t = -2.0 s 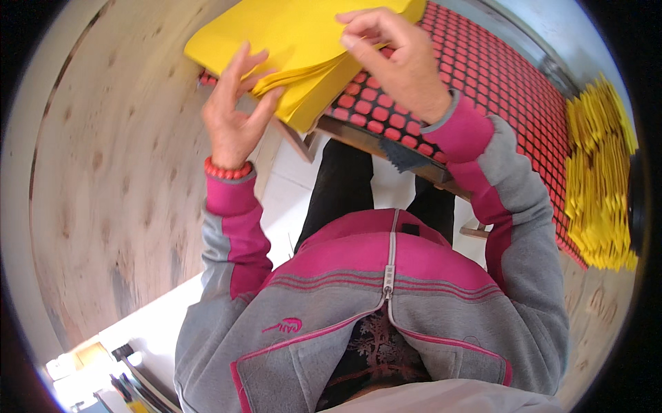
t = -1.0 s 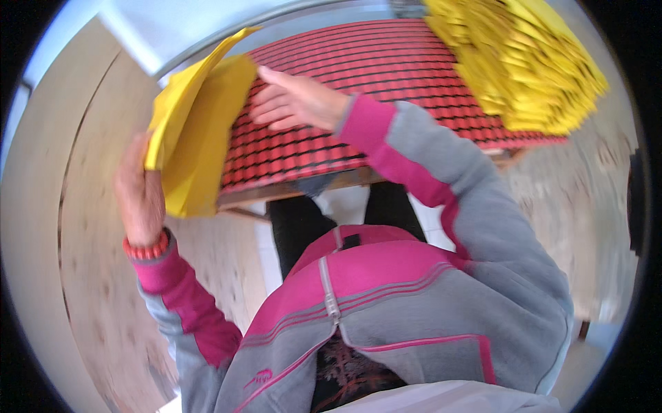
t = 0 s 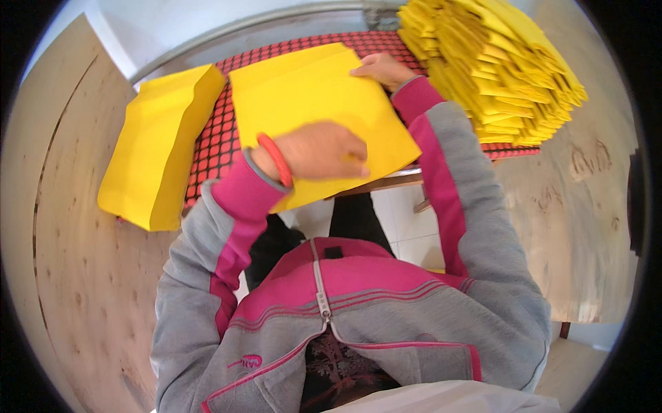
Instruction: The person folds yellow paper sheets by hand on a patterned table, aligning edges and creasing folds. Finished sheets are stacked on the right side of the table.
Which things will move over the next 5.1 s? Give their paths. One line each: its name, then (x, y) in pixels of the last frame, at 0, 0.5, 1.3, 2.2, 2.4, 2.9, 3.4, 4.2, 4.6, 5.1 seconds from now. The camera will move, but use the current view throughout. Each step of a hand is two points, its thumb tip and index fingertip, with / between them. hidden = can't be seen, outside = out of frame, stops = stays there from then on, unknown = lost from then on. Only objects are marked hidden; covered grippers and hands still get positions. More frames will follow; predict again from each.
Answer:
bunch of yellow paper sheets: (316, 108) (326, 126) (324, 117) (323, 117) (330, 112) (333, 109) (333, 101) (332, 111) (334, 114) (338, 105)
left hand: (359, 166)/(350, 154) (298, 103)/(291, 81) (305, 109)/(290, 77) (311, 108)/(298, 77) (311, 111)/(297, 79) (310, 112)/(299, 82) (309, 110)/(295, 82) (304, 110)/(291, 82) stops
right hand: (349, 72)/(351, 72) (355, 65)/(360, 73) (354, 55)/(360, 60) (339, 57)/(343, 51) (351, 50)/(355, 49) (355, 61)/(357, 55) (369, 62)/(372, 63) (390, 91)/(396, 93) (387, 90)/(393, 87) (363, 45)/(364, 53)

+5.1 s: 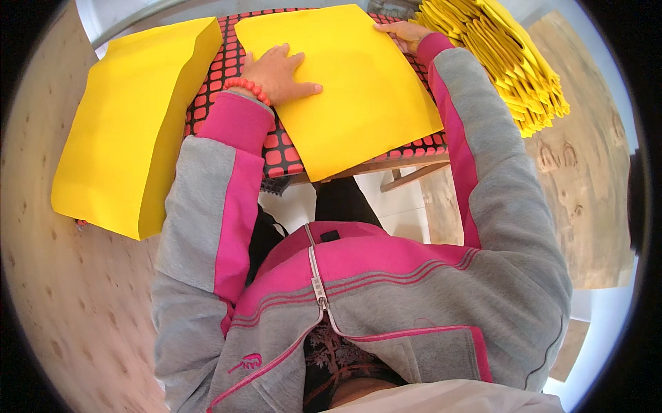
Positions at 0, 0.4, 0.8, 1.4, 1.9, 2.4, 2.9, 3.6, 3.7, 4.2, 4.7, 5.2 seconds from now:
bunch of yellow paper sheets: (341, 83) (340, 89) (341, 85) (341, 86) (342, 87) (345, 65) (296, 69) (347, 104) (358, 104) (345, 116) (347, 98) (336, 91)
left hand: (316, 89)/(296, 54) (315, 82)/(293, 52) (311, 74)/(290, 56) (307, 70)/(288, 58) (304, 68)/(284, 57) (301, 64)/(281, 49) (363, 136)/(345, 92) (324, 152)/(326, 146) (318, 159)/(328, 148) (244, 172)/(265, 152) (219, 124)/(221, 117) (221, 106)/(215, 113)
right hand: (371, 26)/(368, 34) (368, 36)/(368, 34) (380, 21)/(378, 35) (364, 35)/(365, 27) (370, 32)/(369, 38) (383, 34)/(381, 41) (386, 65)/(378, 63) (379, 197)/(378, 177) (367, 180)/(369, 158) (427, 155)/(416, 138) (436, 119)/(429, 111) (419, 97)/(423, 96)

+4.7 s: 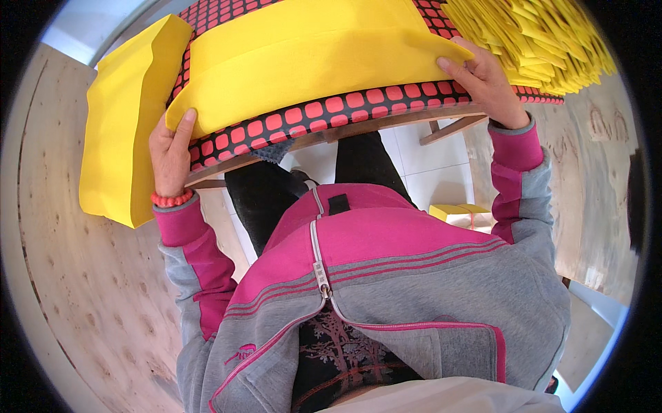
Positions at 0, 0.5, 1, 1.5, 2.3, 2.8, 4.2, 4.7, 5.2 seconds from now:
bunch of yellow paper sheets: (312, 54) (306, 47) (305, 51) (308, 50) (291, 49) (300, 48) (290, 50) (302, 44) (308, 37)
left hand: (190, 112)/(196, 103) (194, 93)/(192, 100) (195, 94)/(190, 104) (191, 103)/(184, 95) (355, 89)/(336, 43) (345, 105)/(313, 54) (302, 120)/(265, 68) (254, 142)/(223, 99) (311, 109)/(302, 66)
right hand: (441, 62)/(432, 52) (420, 37)/(428, 35) (419, 37)/(424, 18) (422, 44)/(426, 23) (424, 41)/(427, 22) (439, 48)/(444, 32) (384, 86)/(394, 48) (397, 101)/(409, 61) (333, 102)/(335, 64)

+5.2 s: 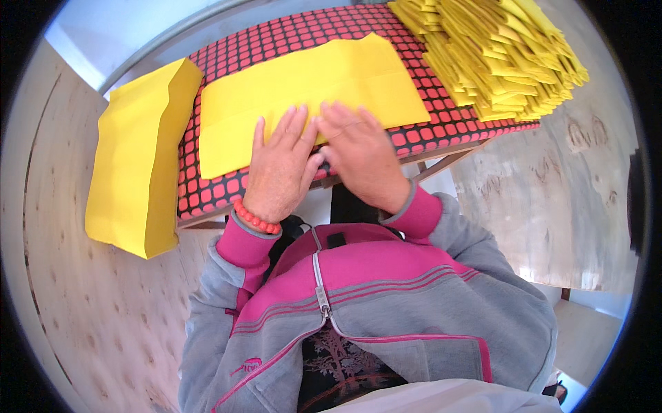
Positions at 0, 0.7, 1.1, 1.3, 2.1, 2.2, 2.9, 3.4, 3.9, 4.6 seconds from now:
bunch of yellow paper sheets: (308, 93) (310, 91) (311, 89) (305, 84) (316, 131) (312, 135) (324, 158) (318, 125) (318, 119) (299, 134)
left hand: (311, 159)/(303, 120) (263, 166)/(250, 130) (293, 139)/(304, 110) (284, 133)/(301, 108) (283, 180)/(309, 178) (290, 183)/(310, 177) (276, 196)/(295, 175) (251, 104)/(254, 88) (266, 202)/(251, 159) (223, 200)/(235, 179)
right hand: (330, 152)/(332, 118) (379, 140)/(398, 104) (348, 135)/(345, 100) (369, 118)/(359, 98) (319, 215)/(307, 197) (310, 228)/(295, 205) (372, 153)/(355, 131) (298, 180)/(288, 168) (277, 176)/(274, 165) (332, 157)/(314, 148)

